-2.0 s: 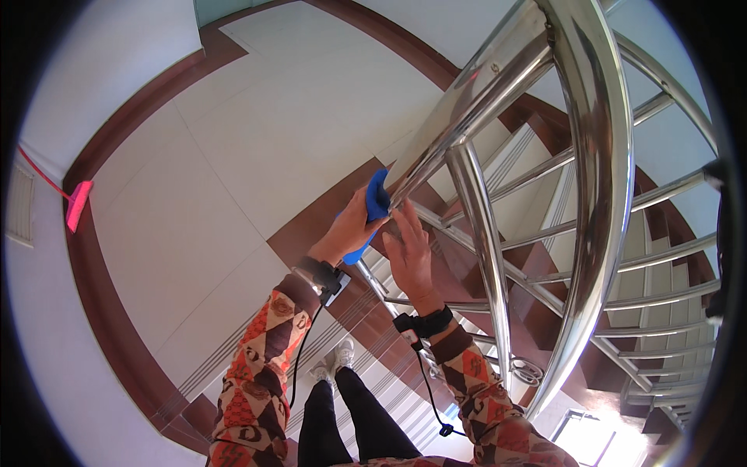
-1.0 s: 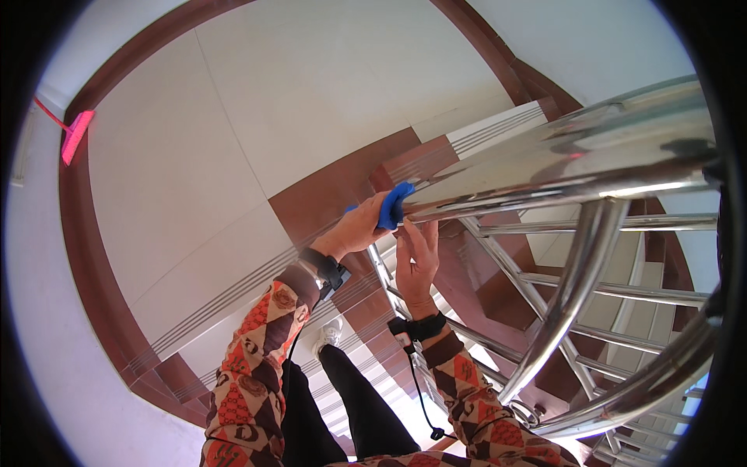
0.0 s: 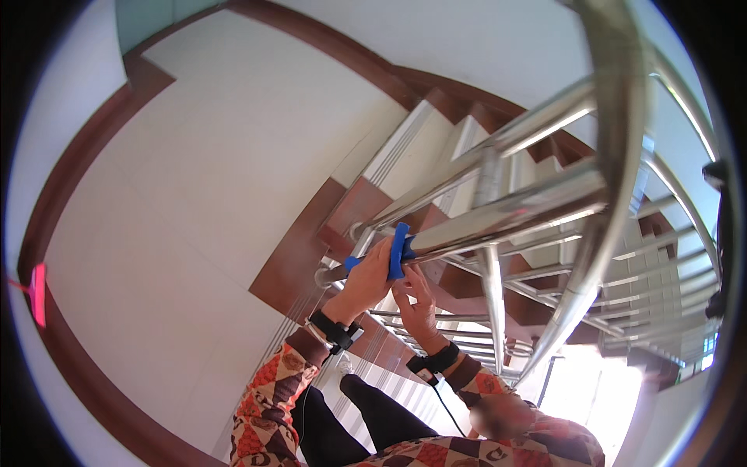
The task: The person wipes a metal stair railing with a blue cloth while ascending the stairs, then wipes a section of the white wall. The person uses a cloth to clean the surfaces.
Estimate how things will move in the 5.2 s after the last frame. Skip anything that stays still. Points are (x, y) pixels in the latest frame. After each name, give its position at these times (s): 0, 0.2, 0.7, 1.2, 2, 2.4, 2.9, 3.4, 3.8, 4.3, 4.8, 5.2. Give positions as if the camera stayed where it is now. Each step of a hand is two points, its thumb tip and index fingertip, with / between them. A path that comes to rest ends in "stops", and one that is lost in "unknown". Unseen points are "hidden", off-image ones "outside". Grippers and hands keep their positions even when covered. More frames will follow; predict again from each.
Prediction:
blue cloth: (397, 250) (412, 253) (545, 322) (561, 224) (540, 157) (552, 220) (555, 186) (548, 252) (540, 277) (543, 274) (533, 317) (526, 324)
left hand: (392, 274)/(391, 235) (406, 288)/(406, 238) (552, 279)/(544, 215) (543, 273)/(578, 233) (514, 190)/(564, 139) (527, 281)/(575, 230) (536, 230)/(580, 174) (562, 241)/(568, 206) (552, 277)/(557, 248) (560, 281)/(566, 255) (560, 320)/(554, 312) (553, 313)/(547, 305)
right hand: (394, 289)/(400, 267) (410, 300)/(420, 275) (571, 309)/(578, 289) (561, 253)/(569, 233) (540, 184)/(555, 136) (542, 268)/(563, 220) (539, 219)/(559, 167) (534, 264)/(559, 230) (526, 292)/(552, 260) (529, 289)/(554, 260) (524, 322)/(543, 300) (518, 330)/(536, 309)

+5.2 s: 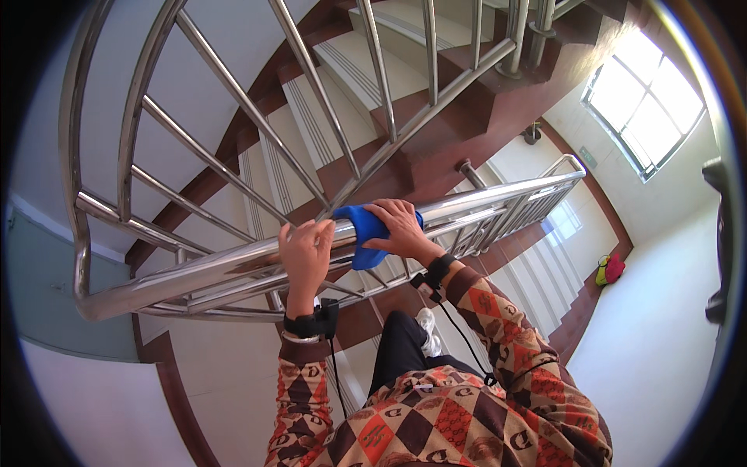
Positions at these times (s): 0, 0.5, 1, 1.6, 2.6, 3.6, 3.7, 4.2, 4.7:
blue cloth: (371, 229) (394, 221) (438, 210) (469, 198) (448, 211) (433, 210) (439, 218) (430, 233) (442, 232)
left hand: (332, 224)/(327, 221) (391, 209)/(385, 207) (430, 194)/(423, 193) (458, 190)/(450, 193) (443, 204)/(438, 203) (441, 234)/(441, 224) (445, 243)/(444, 232) (438, 251)/(431, 239) (447, 240)/(440, 229)
right hand: (365, 246)/(365, 205) (383, 241)/(382, 202) (433, 226)/(431, 190) (469, 215)/(472, 184) (449, 227)/(443, 194) (441, 231)/(434, 214) (446, 239)/(440, 224) (423, 247)/(418, 228) (439, 244)/(436, 223)

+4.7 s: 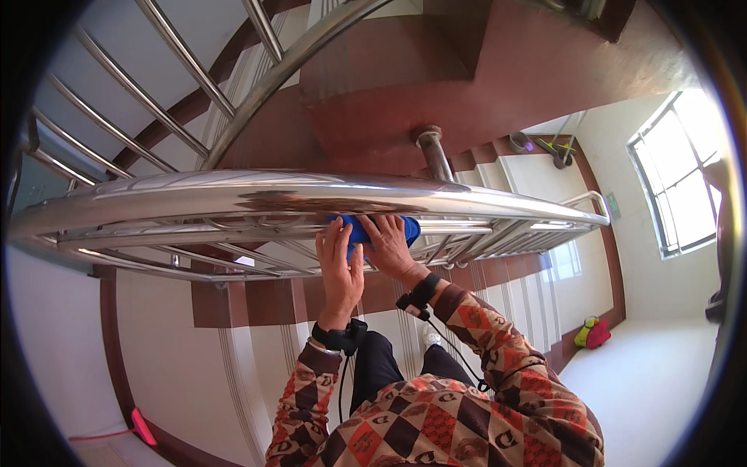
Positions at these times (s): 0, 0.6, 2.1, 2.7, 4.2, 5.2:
blue cloth: (369, 229) (443, 229) (331, 241) (258, 284) (165, 260) (86, 257)
left hand: (359, 244)/(349, 223) (398, 233)/(397, 218) (302, 266)/(298, 248) (187, 280)/(188, 265) (82, 267)/(99, 254) (58, 267)/(67, 257)
right hand: (360, 244)/(361, 212) (428, 238)/(436, 213) (329, 250)/(321, 230) (256, 264)/(259, 250) (167, 260)/(159, 230) (86, 262)/(78, 240)

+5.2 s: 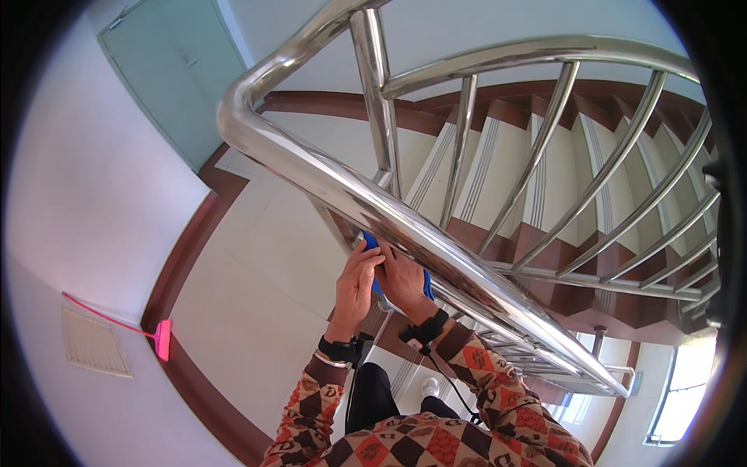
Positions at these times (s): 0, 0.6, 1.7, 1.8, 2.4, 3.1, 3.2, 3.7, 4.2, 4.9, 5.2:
blue cloth: (388, 265) (391, 258) (363, 185) (355, 178) (479, 305) (543, 391) (547, 396) (556, 398) (553, 396) (562, 378) (565, 379)
left hand: (371, 265)/(381, 259) (351, 256)/(362, 252) (244, 136)/(268, 135) (240, 132)/(264, 131) (465, 336)/(462, 317) (548, 402)/(542, 402) (553, 405)/(548, 406) (557, 413)/(553, 411) (556, 410)/(553, 404) (559, 389)/(558, 382) (563, 391)/(564, 384)
right hand: (377, 265)/(381, 240) (367, 258)/(377, 234) (351, 222)/(356, 166) (345, 217)/(352, 161) (492, 327)/(483, 320) (545, 396)/(540, 394) (550, 399)/(545, 398) (560, 401)/(550, 400) (552, 404)/(548, 397) (549, 389)/(555, 379) (554, 387)/(562, 375)

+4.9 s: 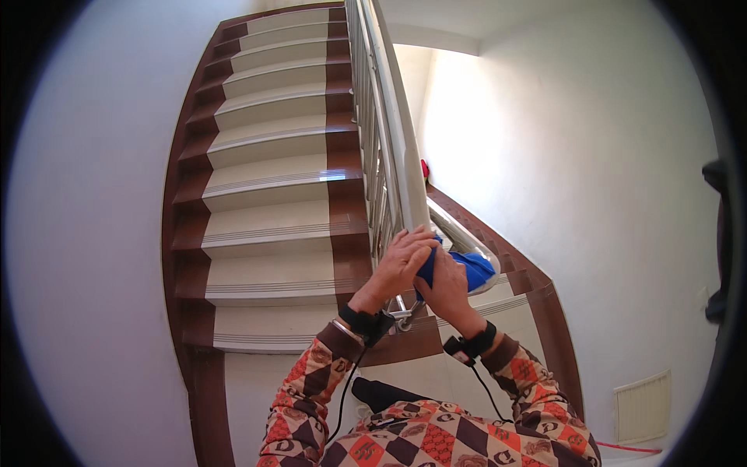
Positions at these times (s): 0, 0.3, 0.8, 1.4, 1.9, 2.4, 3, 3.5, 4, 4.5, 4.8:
blue cloth: (458, 267) (464, 270) (459, 235) (461, 242) (479, 286) (472, 248) (458, 247) (452, 223) (445, 175) (438, 175) (442, 166)
left hand: (425, 250)/(435, 243) (434, 257)/(449, 248) (436, 199)/(453, 202) (426, 166)/(450, 178) (442, 174)/(463, 191) (442, 188)/(461, 202) (428, 161)/(448, 171) (422, 169)/(442, 176) (419, 134)/(439, 143) (411, 123)/(430, 130) (416, 124)/(436, 132)
right hand: (415, 277)/(435, 245) (427, 275)/(458, 244) (439, 237)/(474, 210) (438, 248)/(478, 224) (454, 285)/(496, 272) (447, 243)/(485, 229) (434, 245)/(470, 228) (425, 228)/(459, 204) (421, 178)/(449, 151) (415, 179)/(448, 152) (423, 172)/(445, 143)

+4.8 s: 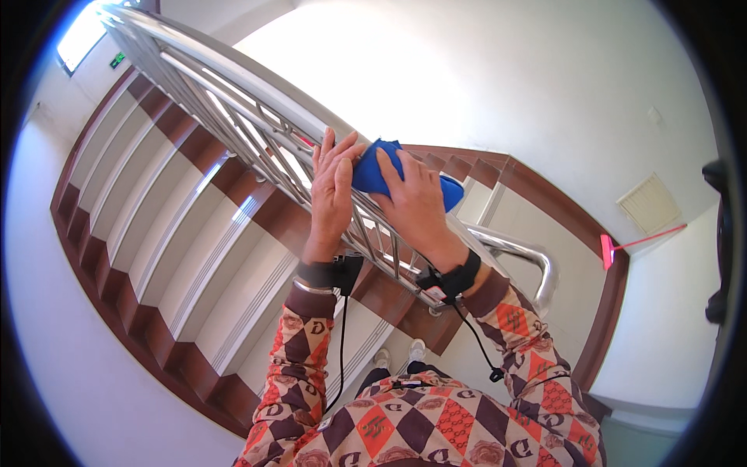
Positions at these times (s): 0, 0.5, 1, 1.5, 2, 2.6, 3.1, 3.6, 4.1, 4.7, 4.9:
blue cloth: (394, 176) (456, 256) (451, 279) (399, 221) (421, 231) (436, 217) (446, 224) (435, 270) (429, 233) (424, 200) (430, 208)
left hand: (344, 161)/(363, 148) (397, 230)/(412, 214) (408, 254)/(415, 234) (369, 206)/(379, 192) (374, 206)/(387, 192) (415, 220)/(416, 204) (446, 237)/(426, 212) (417, 238)/(420, 227) (435, 246)/(419, 219) (433, 210)/(412, 182) (436, 221)/(418, 197)
right hand: (377, 193)/(381, 152) (422, 280)/(413, 258) (435, 286)/(448, 265) (384, 226)/(388, 199) (408, 237)/(415, 208) (419, 223)/(418, 193) (451, 228)/(446, 202) (435, 239)/(426, 224) (426, 228)/(433, 222) (446, 257)/(433, 233) (451, 254)/(437, 224)

